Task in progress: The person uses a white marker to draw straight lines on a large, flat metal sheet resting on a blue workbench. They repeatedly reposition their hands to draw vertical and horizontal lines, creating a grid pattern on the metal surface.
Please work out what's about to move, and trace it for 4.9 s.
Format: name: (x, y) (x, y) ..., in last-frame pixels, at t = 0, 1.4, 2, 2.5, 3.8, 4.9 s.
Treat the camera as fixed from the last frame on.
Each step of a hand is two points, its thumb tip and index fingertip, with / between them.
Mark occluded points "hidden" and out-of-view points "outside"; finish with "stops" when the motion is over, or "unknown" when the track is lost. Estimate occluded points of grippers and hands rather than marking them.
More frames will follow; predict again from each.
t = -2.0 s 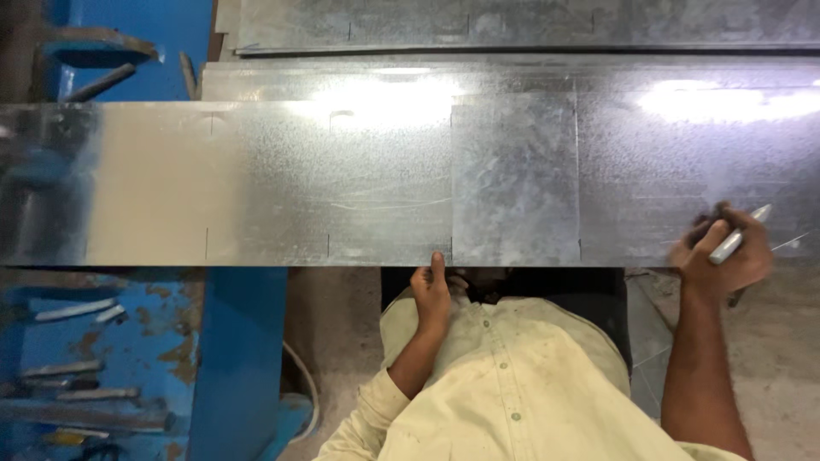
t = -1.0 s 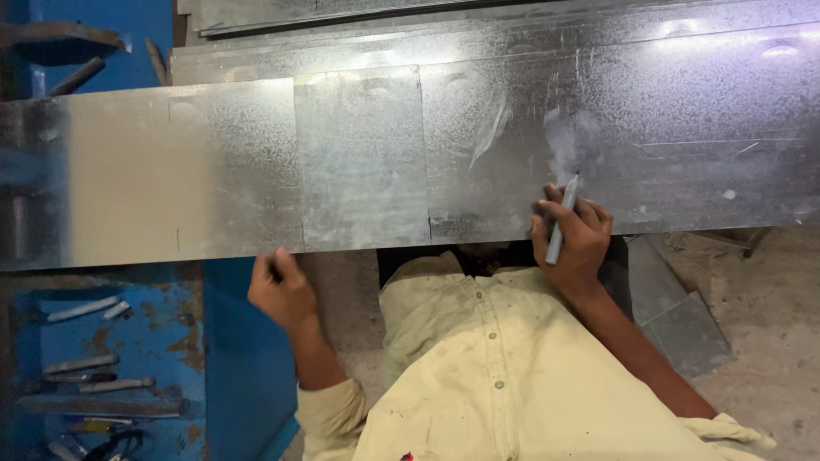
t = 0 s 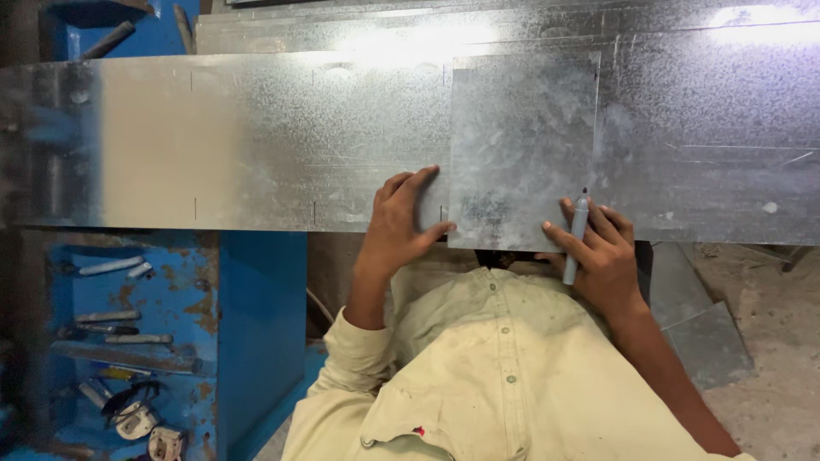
white-grey marker pen: (577, 238) (576, 227) (587, 228) (620, 237) stops
left hand: (457, 229)/(433, 167) (457, 241)/(444, 176) (456, 244)/(444, 176) (450, 242)/(440, 182) stops
right hand: (540, 254)/(548, 223) (544, 240)/(553, 213) (551, 242)/(561, 216) (589, 241)/(592, 228) stops

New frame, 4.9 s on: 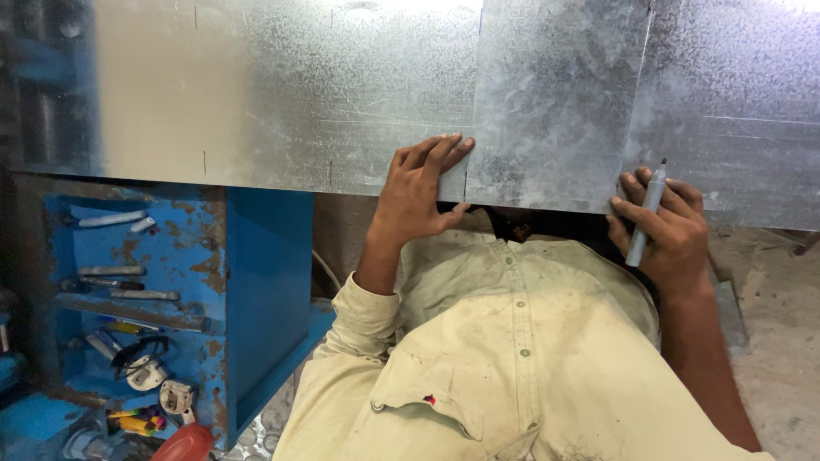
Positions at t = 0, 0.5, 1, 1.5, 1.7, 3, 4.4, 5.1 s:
long galvanized metal sheet: (425, 97) (425, 97) (425, 97) (425, 97) (425, 97) (425, 97) (388, 89) (493, 76)
small rectangular metal template plate: (556, 105) (547, 115) (528, 107) stops
white-grey marker pen: (646, 215) (646, 217) (704, 56) (695, 34) (690, 29) (669, 212) (767, 220) (674, 201)
left hand: (466, 205)/(460, 136) (506, 187)/(482, 98) (536, 163)/(577, 66) (533, 143)/(578, 67) (532, 142)/(578, 67) (532, 141)/(582, 61) (390, 181)/(399, 203) (360, 139)/(320, 130)
right hand: (612, 213)/(617, 203) (607, 218)/(618, 202) (688, 30)/(687, 21) (669, 15)/(673, 15) (665, 12)/(669, 12) (649, 190)/(655, 186) (733, 177)/(724, 163) (659, 206)/(664, 181)

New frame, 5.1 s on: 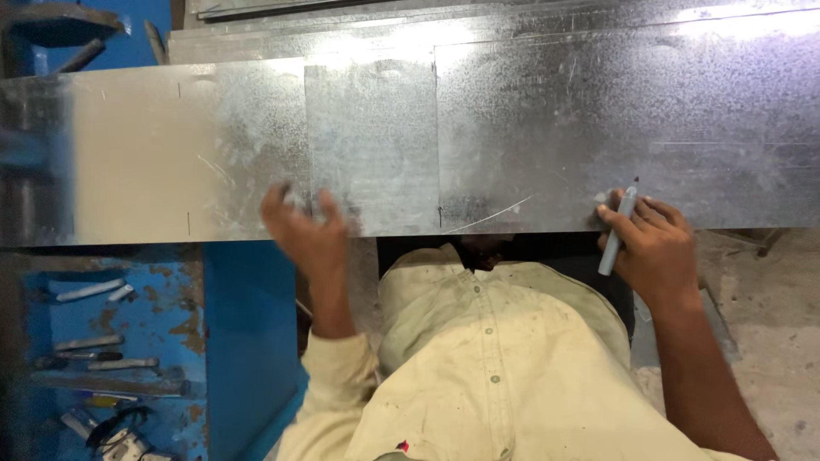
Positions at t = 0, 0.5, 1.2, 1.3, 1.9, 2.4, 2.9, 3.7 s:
small rectangular metal template plate: (374, 150) (466, 155) (518, 150) (519, 151) (517, 143) stops
white-grey marker pen: (618, 229) (609, 226) (578, 224) (579, 225) (577, 221) (577, 221) (584, 217) (628, 231)
left hand: (325, 196)/(287, 191) (459, 189)/(409, 156) (453, 246)/(437, 182) (453, 246)/(438, 182) (455, 242)/(439, 180) (454, 239)/(437, 180) (454, 238)/(436, 181) (447, 243)/(433, 185)
right hand: (606, 234)/(605, 211) (562, 254)/(588, 210) (542, 244)/(557, 207) (541, 243)/(557, 208) (537, 237)/(557, 204) (539, 237)/(557, 204) (545, 238)/(563, 204) (589, 231)/(597, 218)

